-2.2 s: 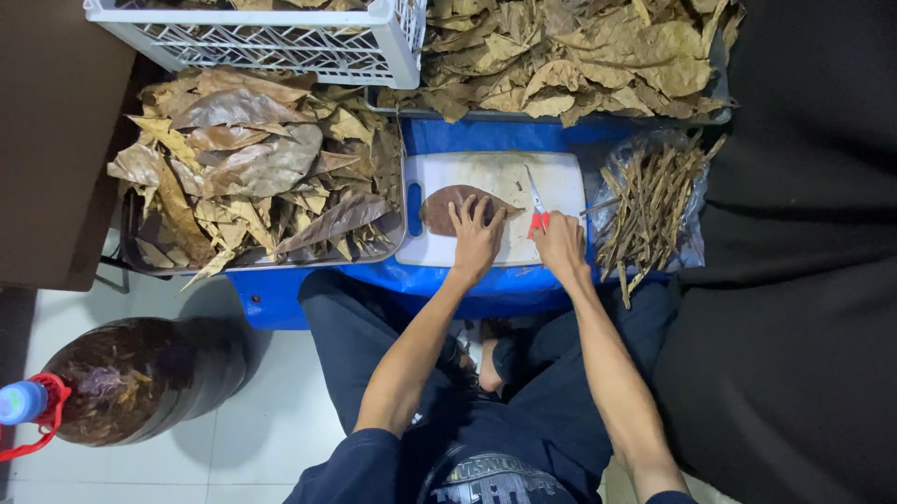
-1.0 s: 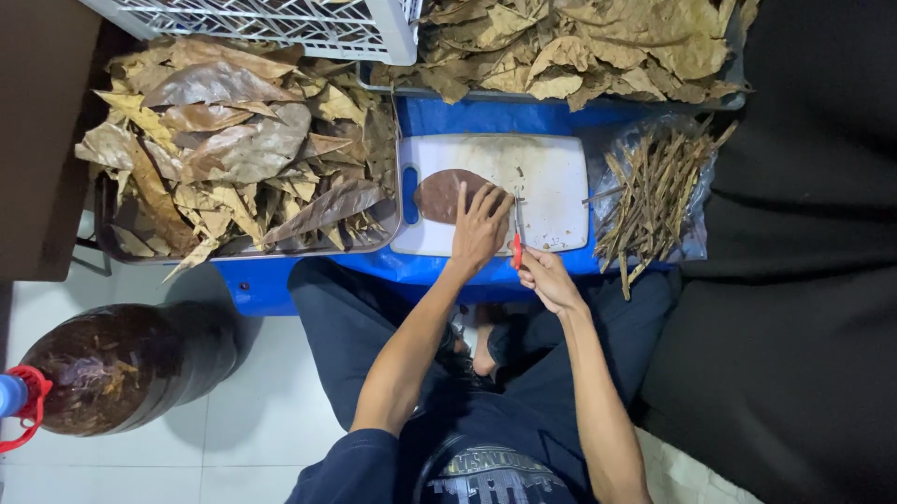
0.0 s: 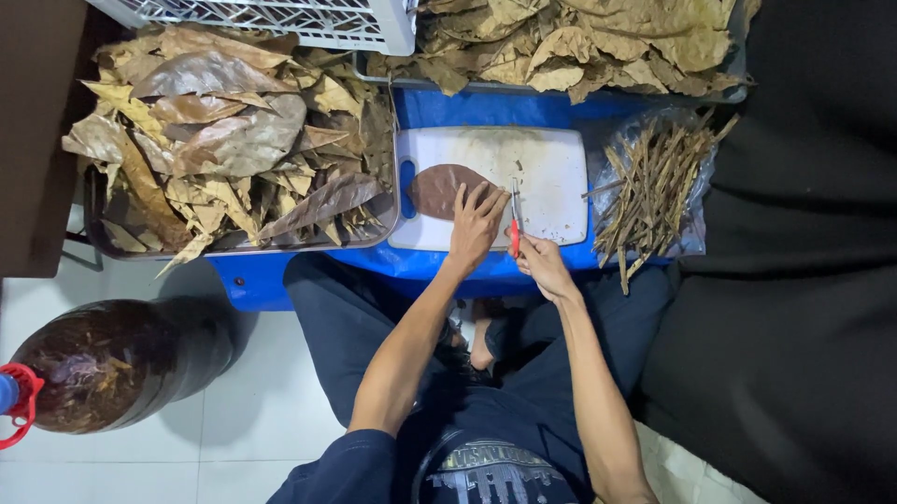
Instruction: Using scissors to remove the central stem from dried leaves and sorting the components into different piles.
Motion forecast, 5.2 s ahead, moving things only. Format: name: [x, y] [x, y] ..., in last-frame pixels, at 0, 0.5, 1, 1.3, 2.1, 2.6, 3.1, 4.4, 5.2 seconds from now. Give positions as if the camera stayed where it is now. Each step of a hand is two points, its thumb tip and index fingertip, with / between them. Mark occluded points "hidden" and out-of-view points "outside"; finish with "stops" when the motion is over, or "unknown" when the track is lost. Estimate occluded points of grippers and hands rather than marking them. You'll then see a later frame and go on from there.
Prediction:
red-handled scissors: [514, 225] [514, 227] [514, 221] [535, 216] [559, 199] [559, 199] [560, 210] [503, 244] [496, 240]
brown dried leaf: [447, 189] [448, 189] [447, 188] [448, 184] [468, 168] [474, 172] [479, 167] [477, 162] [481, 160]
left hand: [502, 209]/[510, 193] [501, 209]/[509, 194] [500, 207]/[507, 193] [502, 214]/[504, 205] [485, 206]/[486, 189] [486, 207]/[484, 195] [489, 226]/[484, 204] [486, 212]/[484, 209] [491, 216]/[483, 206]
right hand: [516, 235]/[503, 242] [517, 237]/[505, 248] [517, 234]/[507, 248] [524, 241]/[541, 228] [513, 198]/[513, 195] [660, 163]/[657, 162] [542, 227]/[552, 217] [515, 258]/[503, 266] [514, 252]/[506, 264]

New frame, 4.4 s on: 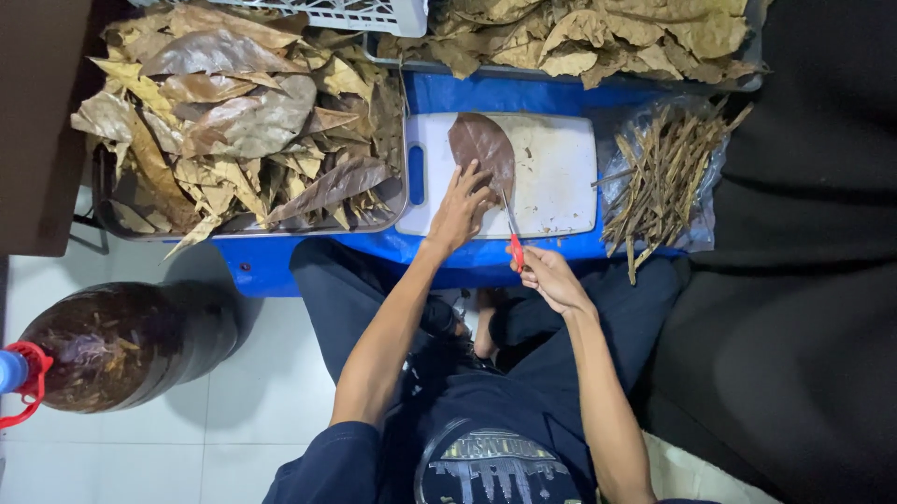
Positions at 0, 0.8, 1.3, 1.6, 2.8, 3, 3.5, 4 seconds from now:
red-handled scissors: [513, 235] [506, 231] [505, 233] [504, 233] [497, 217] [498, 218] [495, 211] [491, 203]
right hand: [520, 251]/[508, 259] [520, 245]/[511, 257] [520, 248]/[509, 257] [518, 249]/[509, 259] [509, 233]/[499, 243] [508, 236]/[498, 244] [508, 230]/[498, 239] [505, 220]/[495, 234]

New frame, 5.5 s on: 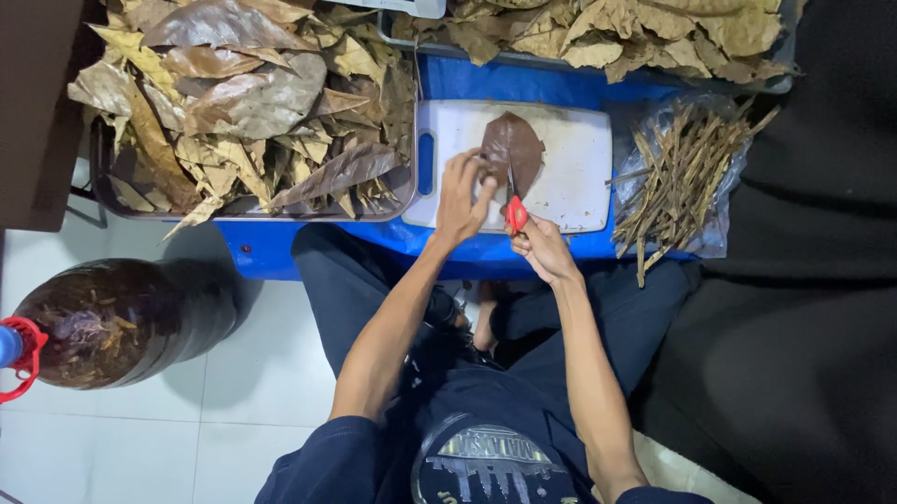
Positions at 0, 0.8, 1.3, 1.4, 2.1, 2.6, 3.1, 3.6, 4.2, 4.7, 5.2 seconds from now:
left hand: [492, 178]/[490, 169] [496, 181]/[498, 157] stops
right hand: [520, 209]/[507, 221] [509, 224]/[498, 230] [513, 227]/[500, 227] [512, 227]/[500, 226] [513, 219]/[504, 210] [513, 218]/[508, 207] [513, 212]/[506, 205] [514, 213]/[508, 204] [514, 208]/[507, 200] [514, 204]/[510, 202] [513, 200]/[509, 200]

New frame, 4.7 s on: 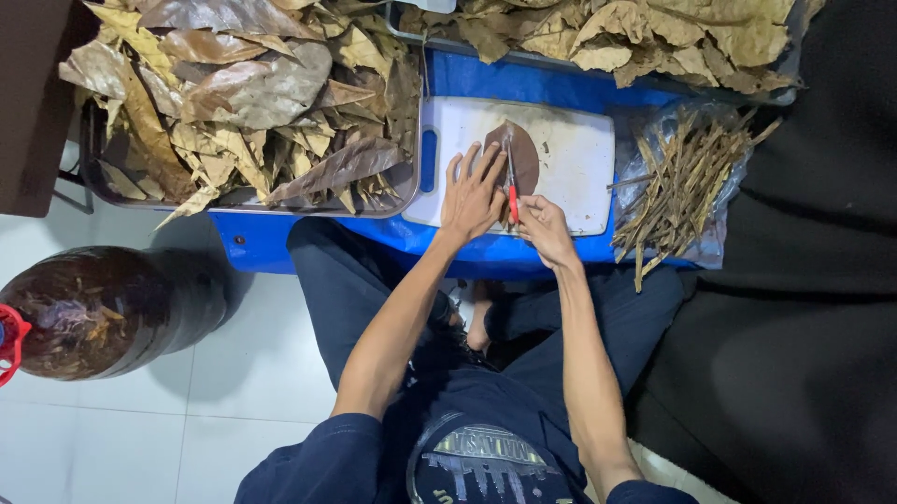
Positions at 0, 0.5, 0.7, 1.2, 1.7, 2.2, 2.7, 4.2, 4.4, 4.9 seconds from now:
red-handled scissors: [512, 186] [511, 183] [512, 179] [513, 178] [511, 170] [510, 164] [533, 171] [559, 179] stops
brown dried leaf: [506, 164] [506, 164] [506, 164] [504, 166] [504, 164] [504, 165] [499, 155] [494, 150] [493, 140] [497, 157]
brown dried leaf half: hidden hidden hidden hidden hidden hidden [520, 168] [526, 193] [502, 136] [383, 92]
right hand: [517, 202]/[512, 201] [515, 199]/[511, 198] [515, 195]/[510, 194] [518, 193]/[512, 193] [515, 186]/[510, 186] [515, 180]/[511, 180] [532, 185]/[536, 176] [521, 194]/[532, 189] [480, 175]/[494, 161] [379, 144]/[384, 120]

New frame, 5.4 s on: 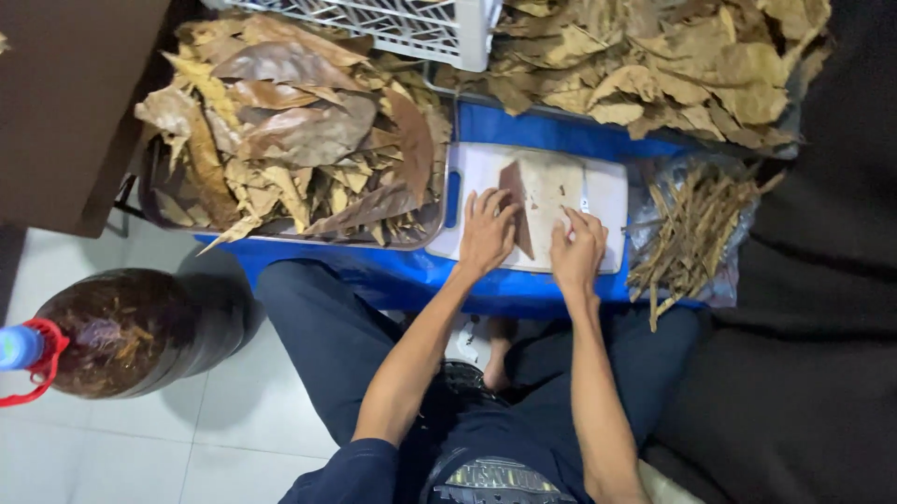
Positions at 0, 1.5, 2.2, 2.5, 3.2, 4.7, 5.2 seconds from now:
red-handled scissors: [584, 203] [592, 214] [567, 235] [557, 273] [553, 280] [569, 280] [558, 270]
brown dried leaf: [516, 206] [519, 213] [529, 193] stops
left hand: [511, 224]/[520, 206] [516, 227]/[512, 227] [534, 244]/[527, 206] [529, 238]/[524, 206] [525, 237]/[525, 207] [530, 220]/[524, 218] [529, 222]/[523, 217]
right hand: [555, 224]/[564, 209] [578, 232]/[591, 228] [566, 257]/[568, 248] [561, 294]/[549, 283] [559, 298]/[543, 289] [583, 288]/[569, 297] [566, 282]/[558, 290]

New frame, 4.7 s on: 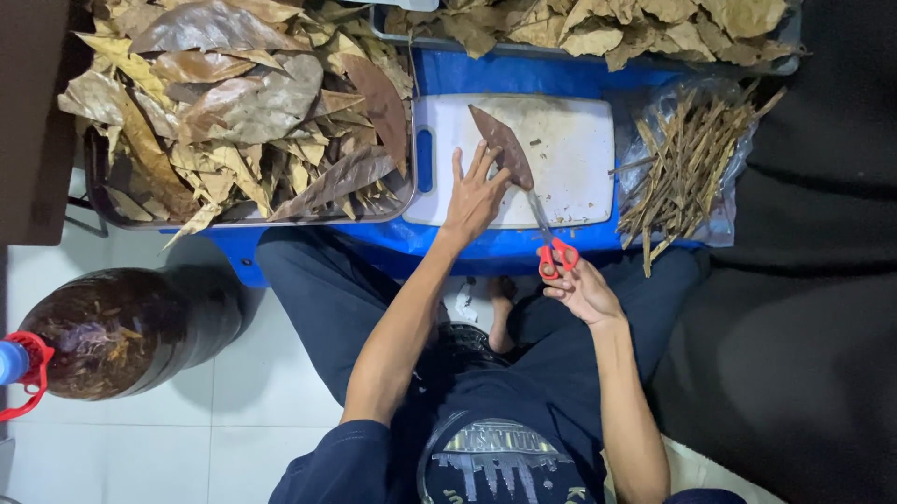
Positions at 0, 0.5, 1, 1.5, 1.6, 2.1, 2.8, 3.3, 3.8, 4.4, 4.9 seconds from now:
red-handled scissors: [549, 242] [539, 233] [534, 235] [533, 236] [534, 235] [534, 235] [535, 232] [532, 225] [529, 224] [528, 225] [528, 218]
left hand: [510, 181]/[503, 179] [509, 183]/[503, 178] [504, 180]/[501, 167] [498, 175]/[500, 159] [498, 175]/[501, 159] [497, 175]/[499, 159] [494, 174]/[502, 160] [496, 176]/[502, 161] [483, 179]/[499, 152] [491, 179]/[495, 149] [490, 177]/[494, 138]
right hand: [570, 248]/[556, 259] [553, 244]/[546, 253] [545, 252]/[532, 248] [545, 253]/[530, 243] [545, 253]/[530, 242] [545, 255]/[535, 243] [545, 248]/[531, 241] [544, 236]/[532, 240] [539, 238]/[525, 232] [536, 239]/[522, 235] [539, 226]/[532, 237]

